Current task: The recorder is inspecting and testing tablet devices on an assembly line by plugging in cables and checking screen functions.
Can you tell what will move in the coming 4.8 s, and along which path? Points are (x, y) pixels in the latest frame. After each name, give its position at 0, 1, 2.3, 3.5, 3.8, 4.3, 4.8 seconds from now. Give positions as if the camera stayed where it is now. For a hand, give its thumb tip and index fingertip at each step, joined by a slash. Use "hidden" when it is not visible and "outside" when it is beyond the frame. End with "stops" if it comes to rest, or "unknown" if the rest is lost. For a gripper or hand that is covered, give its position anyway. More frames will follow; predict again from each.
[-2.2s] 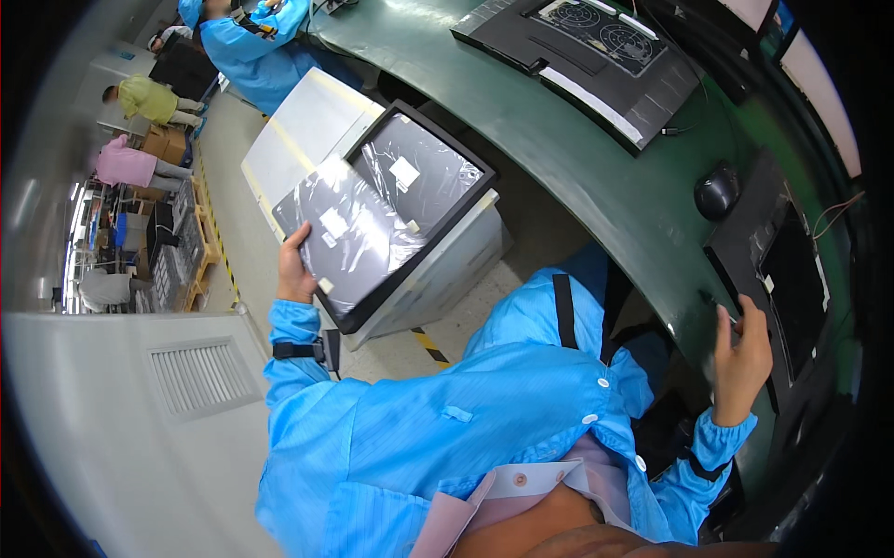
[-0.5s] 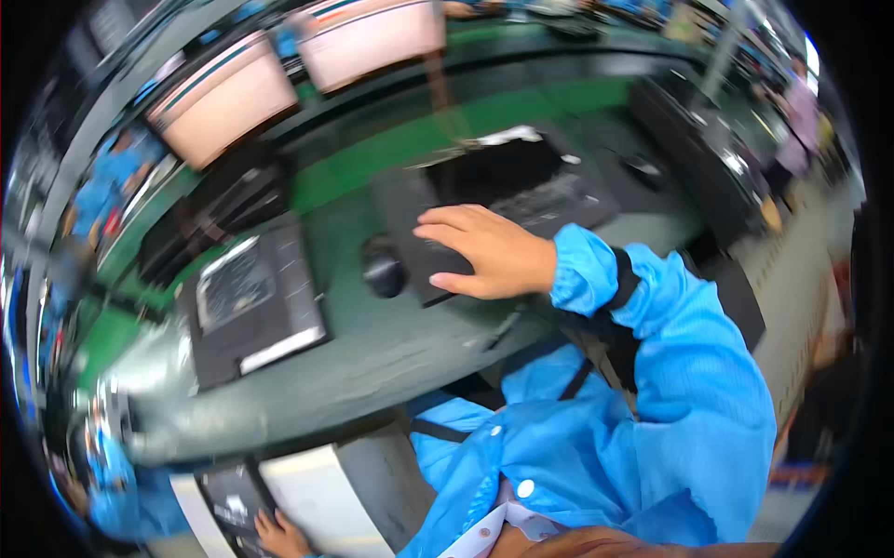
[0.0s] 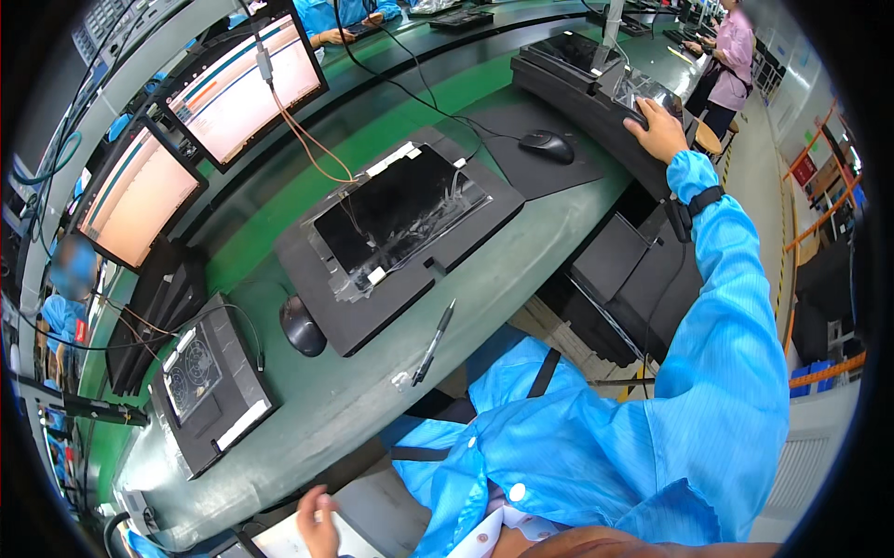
film-covered black tablet: (643, 95) (646, 67) (241, 514) (238, 496) (242, 496) (239, 483) (191, 403)
black cable with black plug: (260, 360) (260, 360) (262, 311) (258, 445) (262, 447) (267, 434) (231, 377)
left hand: (326, 505)/(324, 497) (467, 438)/(468, 410) (263, 511)/(246, 496) (264, 509)/(255, 489) (268, 507)/(257, 485) (271, 492)/(260, 468) (208, 387)/(212, 374)
right hand: (629, 121)/(640, 98) (661, 69)/(662, 59) (278, 316)/(266, 323) (266, 454)/(251, 443) (269, 455)/(254, 446) (273, 442)/(260, 434) (242, 397)/(221, 388)

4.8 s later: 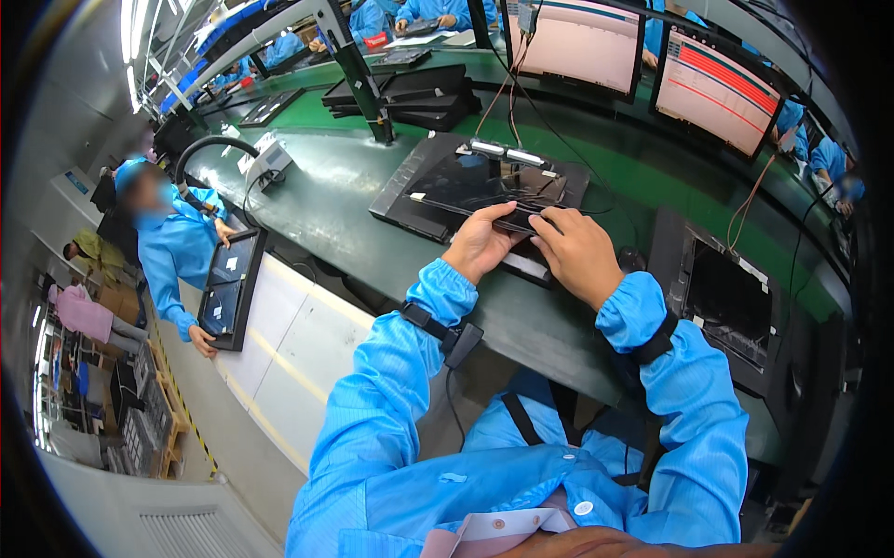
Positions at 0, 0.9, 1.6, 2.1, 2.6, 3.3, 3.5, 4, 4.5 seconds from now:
film-covered black tablet: (728, 297) (728, 297) (728, 297) (728, 297) (728, 297) (728, 297) (728, 297) (724, 323) (711, 520)
black cable with black plug: (542, 223) (570, 209) stops
black cable with white plug: (771, 331) (771, 331) (771, 331) (771, 331) (771, 331) (761, 329) (762, 326) (754, 356) (741, 394)
left hand: (509, 201)/(523, 199) (458, 224)/(437, 179) (469, 217)/(444, 182) (525, 286)/(519, 289) (540, 301)/(524, 312) (662, 359)/(665, 358) (722, 355)/(715, 370) (706, 331)/(717, 334) (642, 528)/(661, 516)
right hand: (538, 245)/(537, 221) (553, 253)/(545, 234) (551, 256)/(548, 228) (626, 417)/(627, 395) (665, 394)/(667, 391) (767, 333)/(769, 320) (764, 331)/(764, 324) (772, 374)/(787, 362) outside/(700, 544)

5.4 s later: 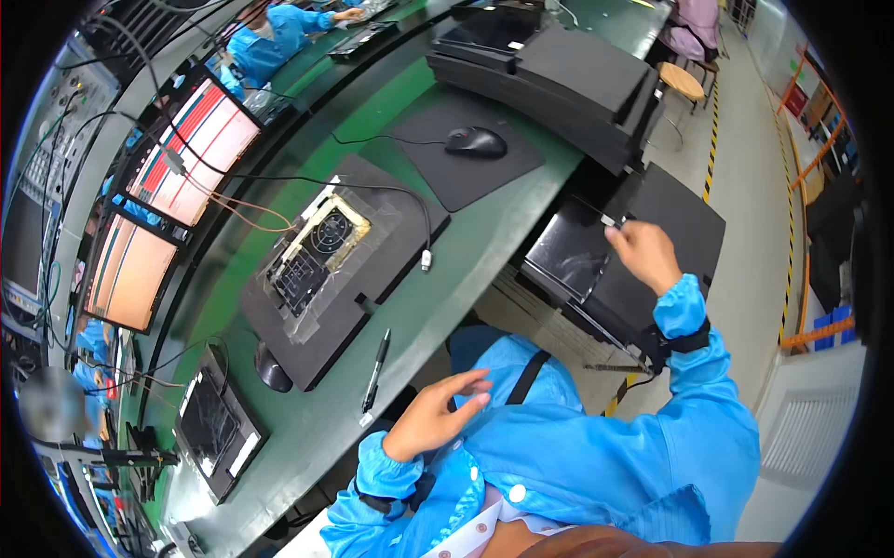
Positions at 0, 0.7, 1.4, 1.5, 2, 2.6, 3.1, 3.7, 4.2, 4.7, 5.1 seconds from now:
film-covered black tablet: (492, 28) (487, 36) (311, 397) (307, 409) (294, 417) (298, 417) (299, 417) (287, 425) (288, 423) stops
black cable with white plug: (426, 259) (426, 259) (426, 259) (426, 259) (426, 259) (426, 259) (426, 259) (438, 280) (333, 402) (339, 398) (349, 400)
black computer mouse: (475, 142) (475, 142) (475, 142) (454, 146) (481, 138) (479, 138) stops
left hand: (484, 400)/(484, 371) (447, 391)/(448, 364) (322, 433)/(321, 405) (315, 443)/(311, 421) (296, 445)/(299, 427) (301, 445)/(301, 426) (301, 444)/(302, 425) (283, 451)/(280, 437) (292, 451)/(288, 430) (295, 448)/(293, 428) (300, 446)/(299, 424)
right hand: (597, 226)/(607, 243) (502, 64)/(493, 41) (413, 220)/(390, 186) (446, 164)/(434, 131) (480, 149)/(468, 127) (478, 148)/(469, 129) (476, 147)/(464, 126) (455, 266)/(437, 262) (355, 402)/(341, 390) (359, 397)/(346, 387) (367, 399)/(353, 388)

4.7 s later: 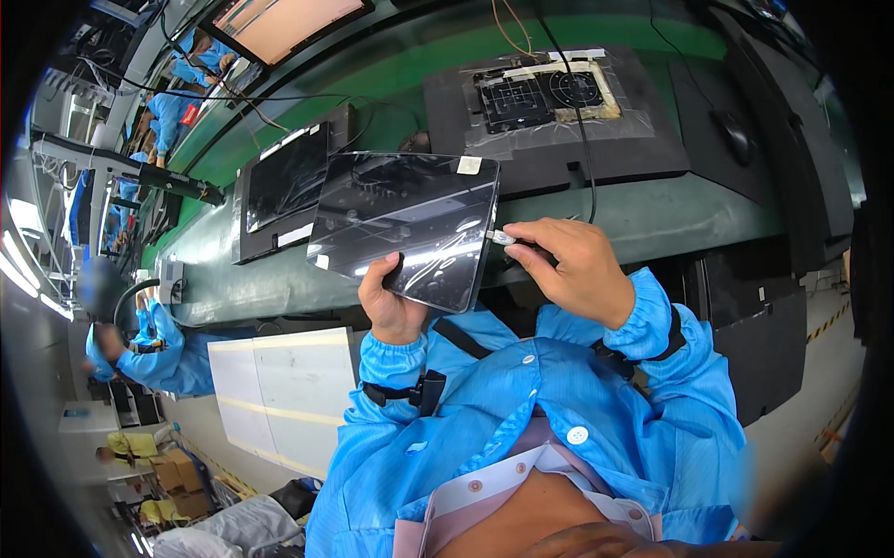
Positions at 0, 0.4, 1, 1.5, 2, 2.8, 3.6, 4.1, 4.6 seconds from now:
film-covered black tablet: (405, 226) (411, 225) (543, 125) (568, 103) (558, 101) (567, 105) stops
black foam tray: (793, 133) (793, 133) (793, 133) (793, 133) (793, 133) (801, 133) (804, 414) (764, 375) (786, 355)
black cable with white plug: (500, 239) (508, 248) (657, 117) (648, 95) stops
left hand: (388, 254)/(400, 232) (396, 255)/(410, 232) (560, 250)/(556, 221) (522, 168)/(481, 101) (520, 160)/(494, 109) (512, 158)/(489, 111) (507, 151)/(486, 107) (507, 152)/(486, 107) (511, 161)/(489, 115)
right hand: (516, 253)/(513, 233) (522, 259)/(519, 240) (650, 133)/(625, 123) (645, 100)/(629, 100) (640, 150)/(640, 117) (810, 207)/(842, 206) (783, 399)/(805, 380) (708, 362)/(724, 342) (702, 314)/(729, 291)

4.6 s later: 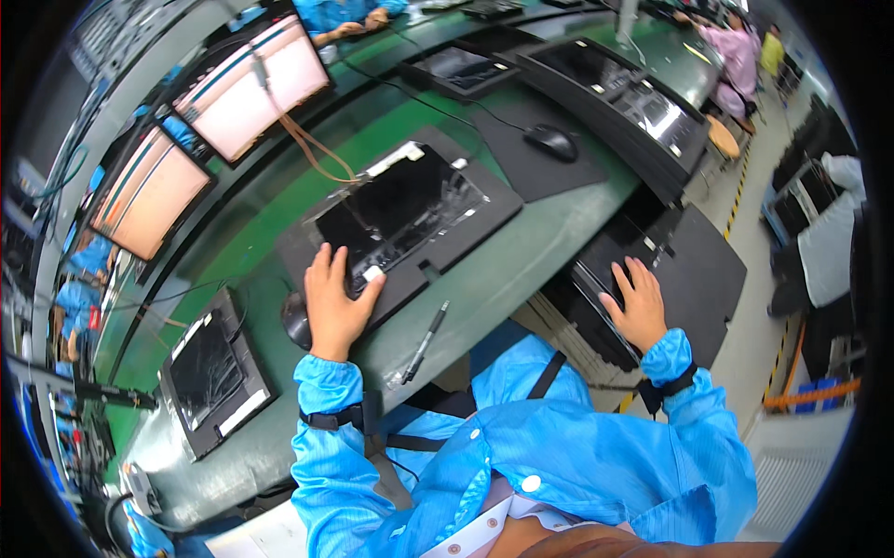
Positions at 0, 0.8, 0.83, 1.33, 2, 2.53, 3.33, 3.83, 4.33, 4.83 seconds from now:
film-covered black tablet: (461, 67) (452, 74) (452, 75) (442, 65) (595, 42) (643, 110) (639, 94) stops
black foam tray: (478, 59) (471, 64) (471, 65) (469, 56) (634, 46) (618, 91) (607, 83) stops
left hand: (378, 281)/(343, 249) (390, 284)/(353, 251) (390, 285)/(353, 252) (381, 299)/(346, 259) (378, 287)/(346, 253) (377, 283)/(346, 251) (368, 282)/(338, 251) (391, 273)/(353, 243) (276, 360)/(240, 355) (216, 396)/(232, 381)
right hand: (609, 300)/(622, 266) (496, 72)/(507, 83) (495, 71)/(507, 84) (476, 49)/(471, 54) (645, 63)/(635, 61) (676, 103)/(685, 105) (625, 132)/(639, 117) (594, 158)/(600, 129) (290, 314)/(277, 302) (237, 336)/(240, 322)

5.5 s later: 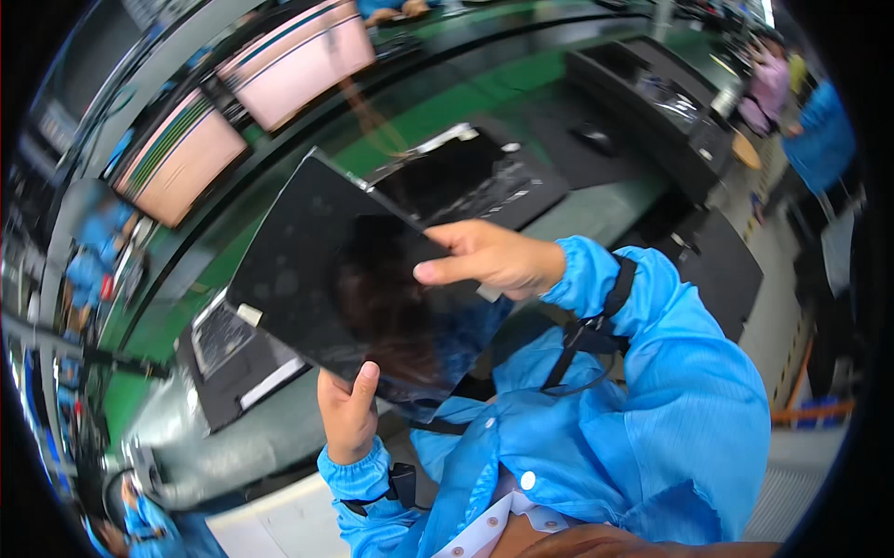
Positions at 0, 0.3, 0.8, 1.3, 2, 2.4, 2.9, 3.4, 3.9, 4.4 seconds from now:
film-covered black tablet: (366, 286) (684, 69) (632, 67) (632, 67) (632, 67) hidden hidden hidden hidden hidden
film-covered black tablet: (670, 100) (672, 103) (675, 107) (677, 102) (368, 326) (316, 423) (274, 398) (270, 396) (276, 398) (273, 390)
black cable with black plug: (291, 305) (302, 310) (302, 310) (302, 310) (302, 310) (302, 310) (283, 345) (274, 381) (283, 382) (302, 359)
left hand: (367, 360)/(341, 315) (395, 323)/(391, 302) (309, 354)/(311, 351) (355, 347)/(353, 343) (352, 391)/(340, 348) (317, 470)/(302, 447) (260, 441)/(255, 420) (260, 442)/(254, 425) (264, 438)/(259, 422) (265, 423)/(263, 403)
right hand: (427, 267)/(398, 248) (705, 84)/(698, 72) (659, 77)/(670, 74) (666, 70)/(672, 73) (362, 255)/(358, 241) (328, 295)/(316, 274) (296, 351)/(282, 341) (292, 384)/(276, 373) (301, 382)/(287, 373) (315, 360)/(301, 355)

